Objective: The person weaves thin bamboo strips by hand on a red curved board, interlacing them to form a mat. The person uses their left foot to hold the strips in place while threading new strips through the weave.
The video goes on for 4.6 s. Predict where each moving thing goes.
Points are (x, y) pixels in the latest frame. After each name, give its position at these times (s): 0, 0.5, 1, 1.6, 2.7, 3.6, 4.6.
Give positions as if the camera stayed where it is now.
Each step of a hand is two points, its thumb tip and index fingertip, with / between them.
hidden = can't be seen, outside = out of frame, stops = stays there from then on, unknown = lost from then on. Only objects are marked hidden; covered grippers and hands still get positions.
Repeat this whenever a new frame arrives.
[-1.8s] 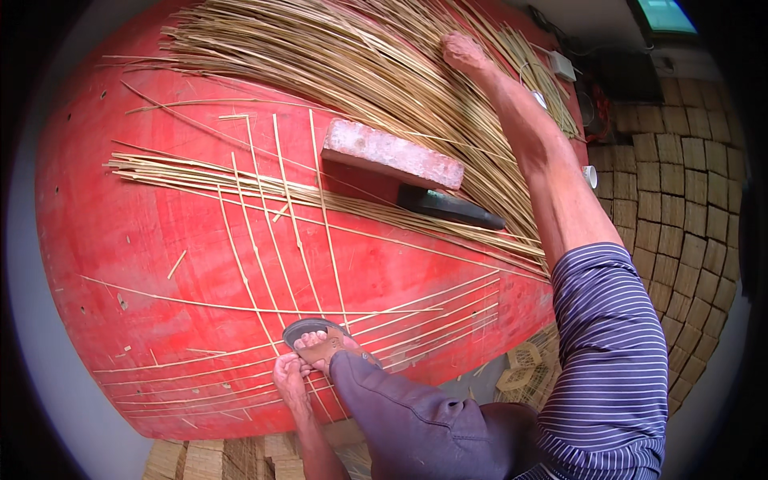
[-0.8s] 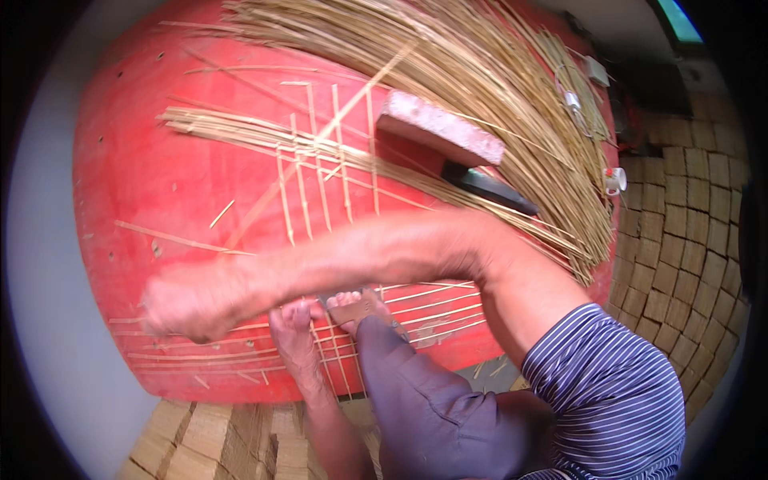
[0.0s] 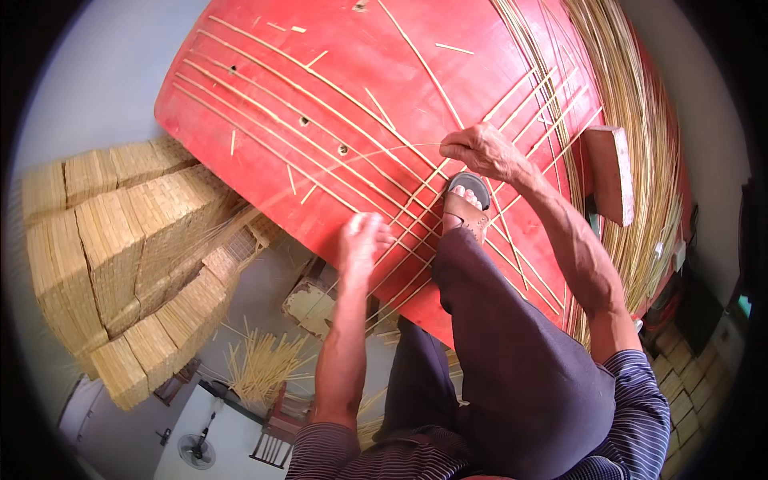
thin bamboo strip: (402, 146) (475, 81) (401, 79) (369, 91) hidden (380, 154) (380, 162)
bunch of long bamboo strips: (342, 162) (342, 162) (342, 162) (336, 158) (333, 142) (330, 159) (330, 159)
left hand: (376, 212)/(379, 212) (400, 207)/(406, 207) (389, 213)/(393, 210) (332, 169)/(333, 168) (295, 121)/(337, 113) (328, 199)/(332, 194) (326, 209)/(330, 204)
right hand: (448, 149)/(452, 148) (485, 118)/(474, 125) (415, 110)/(413, 118) (395, 119)/(401, 126) (389, 115)/(389, 125) (441, 115)/(441, 106) (440, 116)/(439, 107)

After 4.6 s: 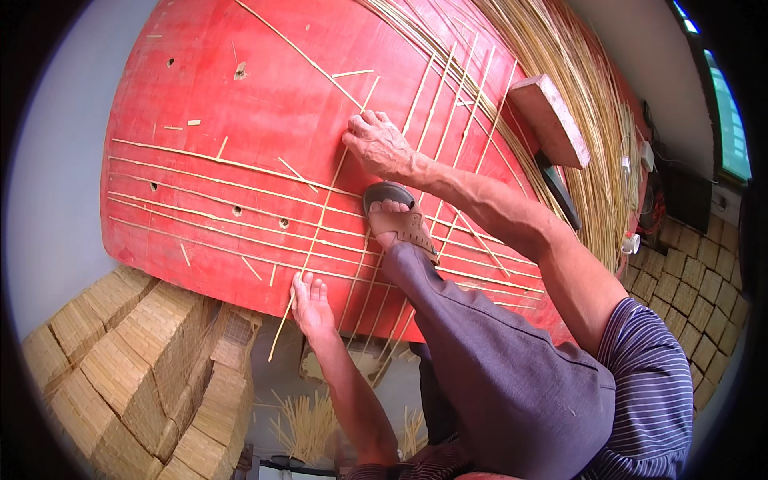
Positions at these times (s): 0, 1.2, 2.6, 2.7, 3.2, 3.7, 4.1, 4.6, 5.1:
thin bamboo strip: (322, 218) (352, 236) (355, 224) stops
thin bamboo strip: (350, 98) (350, 98) (350, 98) (350, 98) (390, 129) (330, 148) (268, 173) (294, 199) (307, 197)
bunch of long bamboo strips: (278, 232) (278, 232) (290, 234) (281, 236) (259, 243) (258, 245) (267, 243) (278, 239) (278, 239)
left hand: (294, 282)/(297, 273) (347, 277)/(334, 273) (262, 239)/(270, 226) (239, 239)/(239, 216) (200, 225)/(206, 201) (190, 233)/(206, 196) (208, 247)/(208, 229) (255, 270)/(259, 257) (267, 284)/(270, 274)
right hand: (358, 150)/(354, 141) (365, 175)/(365, 170) (313, 212)/(311, 210) (314, 212)/(314, 213) (427, 169)/(432, 162) (382, 86)/(375, 86) (278, 172)/(286, 167) (333, 121)/(335, 114) (350, 104)/(356, 98)

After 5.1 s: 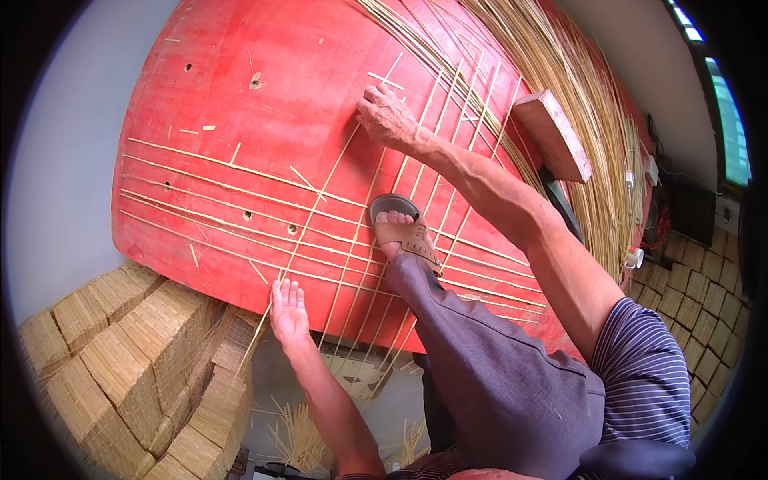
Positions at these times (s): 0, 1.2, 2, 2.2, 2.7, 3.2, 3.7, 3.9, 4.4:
thin bamboo strip: (314, 206) (329, 230) (343, 229) (344, 224) (345, 226) (342, 241) (345, 226) (345, 224) (338, 234)
left hand: (272, 290)/(275, 281) (326, 278)/(312, 268) (339, 267)/(330, 265) (339, 264)/(330, 263) (338, 266)/(332, 265) (334, 271)/(331, 270) (333, 273)/(320, 269) (328, 272)/(318, 269) (260, 259)/(264, 254)
right hand: (358, 118)/(364, 112) (348, 181)/(344, 177) (359, 172)/(354, 170) (360, 168)/(356, 166) (359, 170)/(353, 170) (358, 180)/(353, 177) (357, 182)/(359, 179) (358, 184)/(359, 180) (303, 227)/(312, 221)

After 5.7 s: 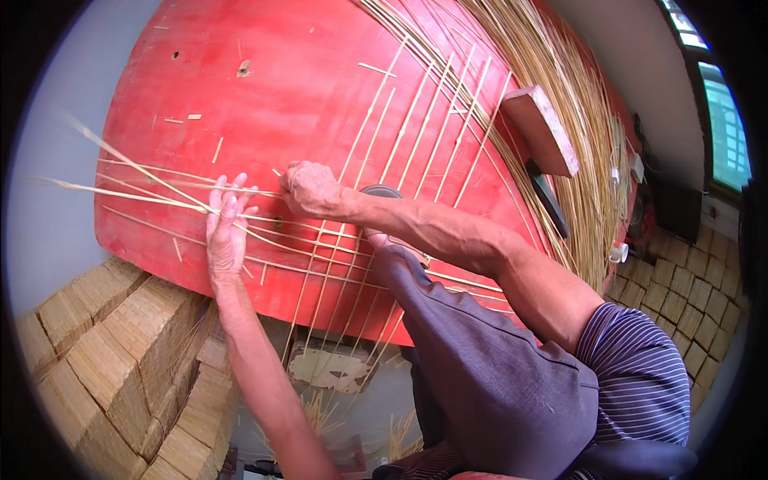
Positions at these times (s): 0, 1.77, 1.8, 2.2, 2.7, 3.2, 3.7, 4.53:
thin bamboo strip: hidden hidden hidden (531, 142) (544, 102) (345, 171) (269, 172) (281, 184)
bunch of long bamboo strips: (258, 218) (245, 226) (246, 226) (247, 226) (241, 234) (248, 229) stops
left hand: (228, 199)/(229, 177) (171, 224)/(174, 198) (172, 224)/(175, 198) (174, 225)/(180, 198) (153, 241)/(173, 205) (197, 213)/(199, 184) (195, 265)/(194, 257) (232, 316)/(236, 308)
right hand: (289, 193)/(290, 190) (512, 125)/(517, 127) (513, 124)/(519, 126) (521, 106)/(523, 114) (540, 54)/(539, 51) (242, 198)/(223, 194) (332, 112)/(338, 113) (348, 75)/(352, 67)

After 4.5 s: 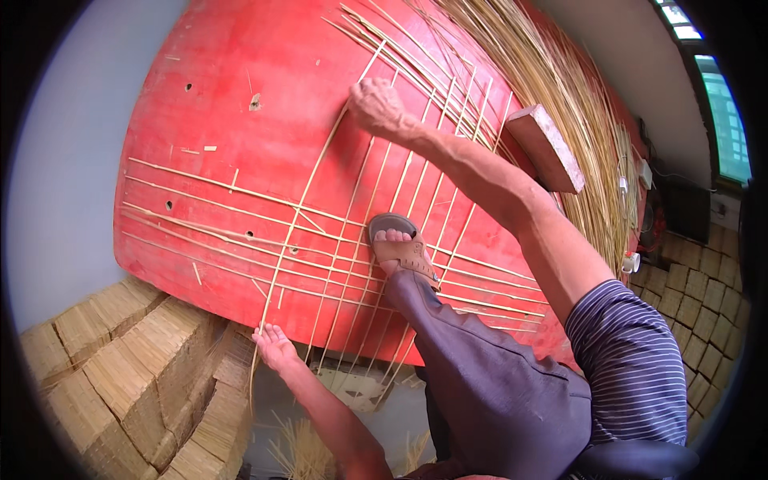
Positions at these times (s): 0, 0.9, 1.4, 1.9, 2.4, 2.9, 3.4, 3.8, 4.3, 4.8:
thin bamboo strip: (298, 210) (298, 202) (286, 237) (308, 245) (313, 253) (317, 240) stops
bunch of long bamboo strips: (266, 244) (266, 244) (266, 244) (266, 244) (266, 244) (266, 244) (272, 251) (268, 252) (264, 268) (258, 265)
left hand: (250, 335)/(255, 328) (247, 344)/(252, 336) (270, 305)/(260, 296) (302, 300)/(292, 294) (305, 300)/(299, 295) (262, 282)/(263, 280) (239, 271)/(238, 275) (242, 272)/(240, 269) (236, 260)/(232, 251) (191, 242)/(189, 223)
right hand: (358, 104)/(361, 95) (337, 118)/(342, 95) (319, 153)/(314, 145) (329, 192)/(329, 189) (333, 192)/(333, 188) (299, 229)/(300, 223) (297, 225)/(294, 223) (289, 223)/(293, 224) (285, 228)/(293, 229) (477, 165)/(482, 166)

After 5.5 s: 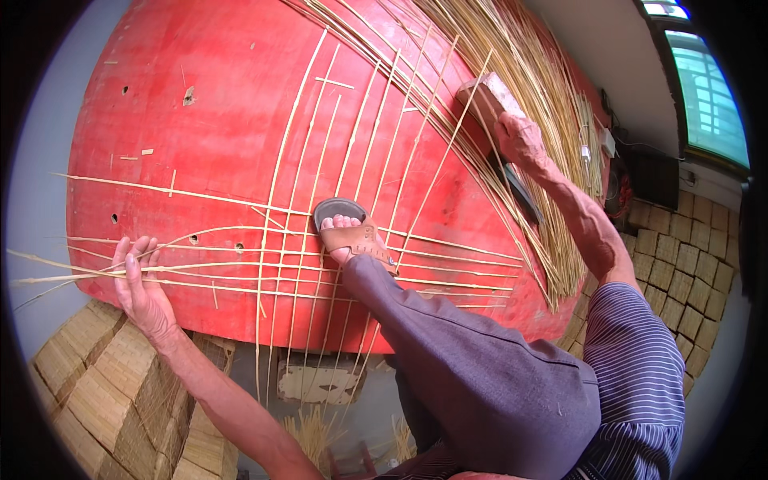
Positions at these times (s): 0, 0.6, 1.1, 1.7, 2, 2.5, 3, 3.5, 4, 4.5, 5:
thin bamboo strip: (268, 214) (268, 214) (268, 214) (268, 214) (268, 214) (275, 193) (270, 243) stops
thin bamboo strip: (502, 162) (492, 104) (216, 220) (214, 195) (231, 190) (234, 191) (231, 188) (218, 219) (237, 239) (246, 241) (247, 241)
left hand: (127, 258)/(127, 237) (107, 277)/(124, 239) (129, 256)/(128, 237) (178, 312)/(178, 308) (202, 323)/(202, 320) (203, 332)/(204, 327) (202, 338)/(204, 332) (217, 314)/(207, 309) (243, 294)/(229, 288) (246, 293)/(239, 289) (252, 275)/(242, 277)
right hand: (499, 122)/(505, 126) (451, 22)/(444, 7) (215, 228)/(214, 223) (232, 141)/(241, 129) (241, 138)/(243, 129) (310, 39)/(324, 26) (285, 56)/(293, 38) (242, 112)/(243, 109) (245, 187)/(249, 183) (258, 186)/(255, 183) (264, 220)/(264, 212)

